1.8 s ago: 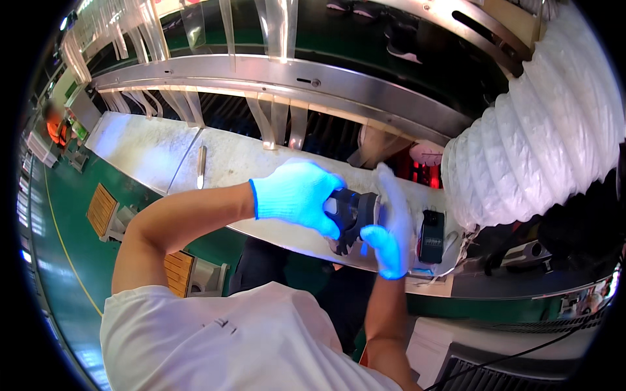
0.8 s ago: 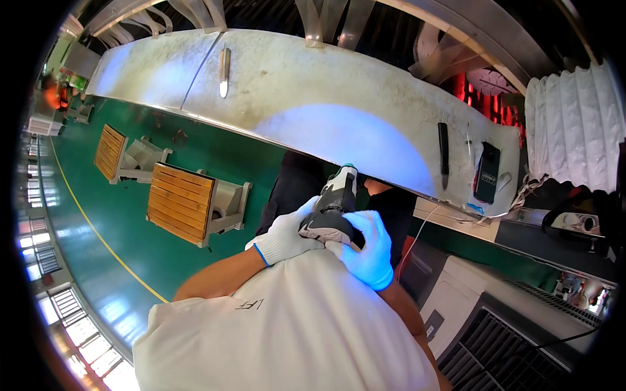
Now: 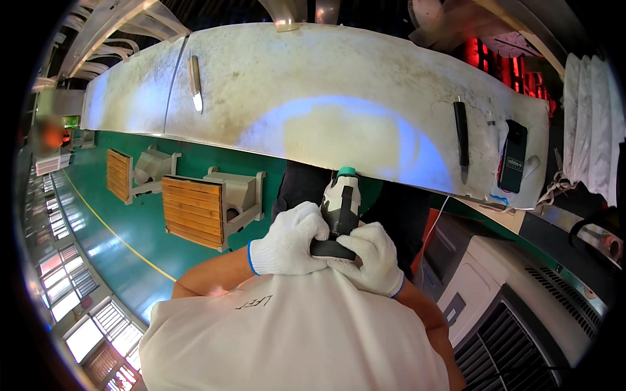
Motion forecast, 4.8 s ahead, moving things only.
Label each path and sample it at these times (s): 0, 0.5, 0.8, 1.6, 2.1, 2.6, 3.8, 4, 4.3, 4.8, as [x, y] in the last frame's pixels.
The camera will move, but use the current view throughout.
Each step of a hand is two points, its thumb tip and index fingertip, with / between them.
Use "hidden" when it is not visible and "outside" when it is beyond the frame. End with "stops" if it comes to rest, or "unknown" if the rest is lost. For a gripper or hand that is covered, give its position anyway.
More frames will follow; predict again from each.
grey and black sneaker on a green last: [339, 215] [338, 213] [339, 210] [352, 226] [335, 182] [319, 162] [299, 155] [297, 150] [294, 153] [298, 145]
black-handled knife: [462, 139] [462, 139] [462, 139] [462, 139] [462, 139] [409, 129] [373, 126] [391, 125] [380, 126] [382, 114]
left hand: [329, 253]/[320, 236] [328, 258]/[310, 229] [327, 253]/[314, 221] [356, 269]/[370, 191] [325, 224]/[337, 159] [310, 219]/[308, 117] [310, 211]/[302, 136] [297, 203]/[280, 129] [300, 203]/[277, 128] [294, 196]/[283, 118]
right hand: [331, 258]/[340, 239] [327, 254]/[337, 233] [337, 249]/[356, 223] [340, 266]/[388, 195] [442, 134]/[491, 112] [412, 96]/[399, 97] [413, 62]/[387, 107] [448, 75]/[409, 101] [435, 79]/[386, 103] [390, 64]/[372, 106]

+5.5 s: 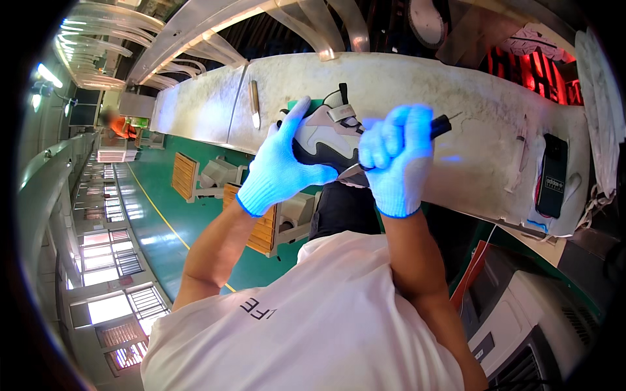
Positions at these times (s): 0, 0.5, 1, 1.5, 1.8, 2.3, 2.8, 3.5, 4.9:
grey and black sneaker on a green last: [328, 139] [332, 138] [395, 144] [392, 151] [406, 150] [394, 149] [406, 150] [414, 153] [396, 184]
black-handled knife: [401, 147] [382, 116] [457, 170] [460, 135] [469, 133] [438, 109] [471, 135] [510, 143] [464, 226]
left hand: [328, 175]/[303, 105] [335, 150]/[321, 106] [396, 183]/[399, 105] [347, 178]/[362, 124] [381, 191]/[391, 129] [396, 188]/[401, 135] [388, 192]/[398, 138] [398, 190]/[427, 143] [387, 213]/[386, 122]
right hand: [418, 101]/[400, 138] [399, 70]/[373, 90] [458, 128]/[445, 145] [437, 128]/[447, 134] [486, 97]/[471, 111] [447, 78]/[424, 108] [499, 106]/[473, 117] [523, 127]/[494, 140] [454, 194]/[448, 191]

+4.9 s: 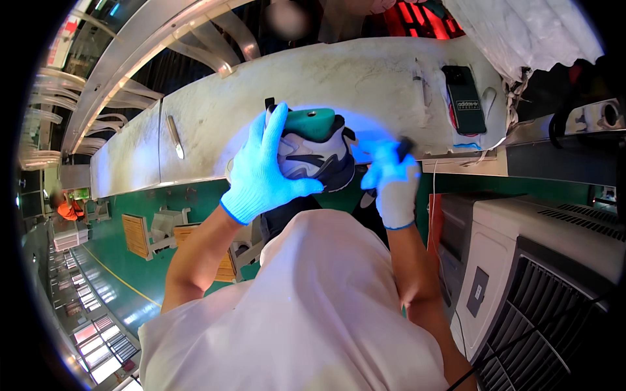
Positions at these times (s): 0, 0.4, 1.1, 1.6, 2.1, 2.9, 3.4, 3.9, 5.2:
grey and black sneaker on a green last: [311, 154] [314, 151] [311, 156] [311, 157] [313, 154] [313, 151] [313, 144] [312, 145] [312, 190]
black-handled knife: [389, 168] [371, 164] [364, 164] [363, 153] [365, 159] [366, 155] [383, 134] [375, 130] [376, 161]
left hand: [315, 185]/[283, 102] [317, 181]/[289, 100] [316, 183]/[286, 104] [314, 186]/[286, 113] [314, 183]/[292, 107] [318, 185]/[299, 108] [316, 177]/[297, 95] [318, 181]/[293, 98] [313, 210]/[292, 184]
right hand: [372, 147]/[367, 148] [375, 128]/[364, 138] [357, 130]/[353, 133] [352, 118]/[347, 130] [358, 120]/[350, 128] [359, 126]/[358, 133] [401, 94]/[386, 129] [389, 89]/[377, 119] [370, 131]/[362, 144]

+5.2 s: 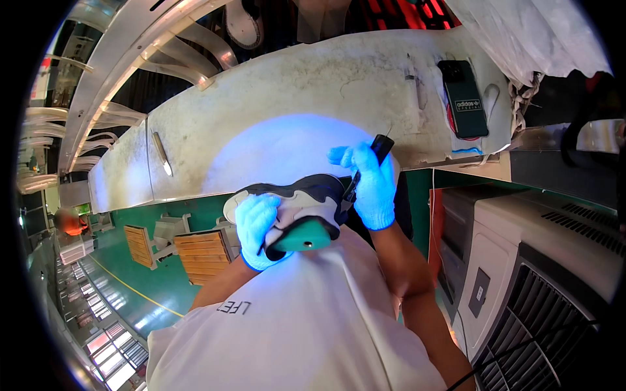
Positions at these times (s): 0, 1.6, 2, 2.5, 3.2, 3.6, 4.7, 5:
grey and black sneaker on a green last: [298, 210] [166, 139] [189, 209] [266, 115] [233, 146] [185, 158] hidden hidden
black-handled knife: [364, 176] [292, 146] [341, 120] [347, 156] [368, 111] [370, 114] [374, 124] [374, 124]
left hand: [303, 229]/[276, 209] [287, 207]/[270, 194] [284, 212]/[271, 195] [276, 151]/[252, 90] [271, 162]/[245, 120] [241, 174]/[188, 156] [270, 192]/[260, 176] [271, 170]/[261, 152]
right hand: [356, 144]/[349, 157] [281, 157]/[270, 146] [326, 87]/[330, 105] [321, 151]/[331, 139] [346, 116]/[364, 81] [286, 130]/[280, 96] outside unknown

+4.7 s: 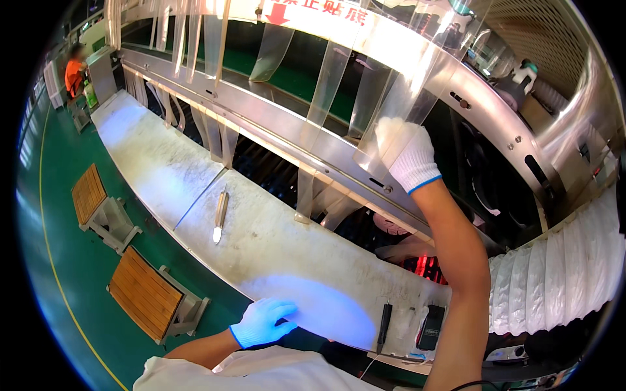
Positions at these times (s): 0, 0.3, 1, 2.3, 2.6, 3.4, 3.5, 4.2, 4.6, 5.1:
grey and black sneaker on a green last: hidden hidden hidden [336, 258] [327, 293] [333, 306] [332, 306] [329, 314] [332, 308] [332, 303]
left hand: [296, 325]/[296, 310] [309, 313]/[308, 296] [339, 204]/[331, 192] [305, 271]/[307, 249] [280, 294]/[299, 284] [312, 331]/[321, 277] [310, 331]/[319, 277] [303, 329]/[318, 288] [306, 329]/[321, 285] [317, 324]/[323, 280]
right hand: [390, 129]/[393, 133] [416, 144]/[431, 111] [364, 323]/[372, 317] [374, 320]/[385, 315] [374, 299]/[383, 283] [342, 315]/[365, 292] [333, 323]/[366, 296] [318, 333]/[360, 309] [325, 333]/[358, 305] [346, 317]/[354, 294]

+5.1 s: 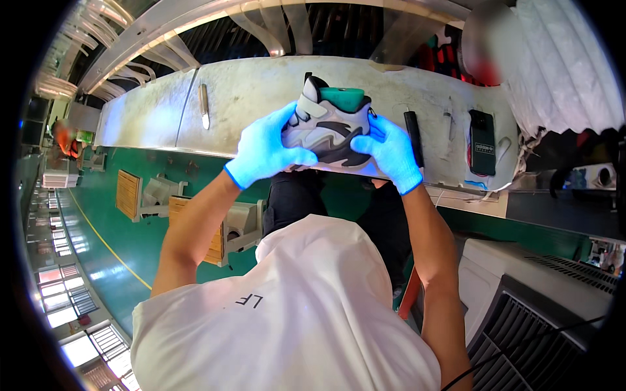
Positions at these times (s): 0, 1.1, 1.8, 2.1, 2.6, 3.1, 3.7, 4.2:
black-handled knife: [415, 142] [398, 137] [390, 154] [383, 150] [399, 136] [392, 155] [399, 148] [411, 149]
grey and black sneaker on a green last: [328, 129] [332, 131] [333, 137] [332, 142] [331, 130] [330, 109] [327, 105] [319, 122]
left hand: [315, 159]/[304, 106] [327, 158]/[305, 119] [327, 166]/[307, 113] [327, 175]/[303, 120] [327, 163]/[306, 116] [313, 133]/[307, 91] [311, 135]/[304, 99] [307, 158]/[293, 114]
right hand: [353, 141]/[358, 114] [419, 100]/[403, 117] [406, 118]/[395, 140] [383, 114]/[375, 128] [397, 104]/[393, 117] [368, 147]/[380, 142] [378, 145]/[392, 143] [449, 123]/[456, 111]

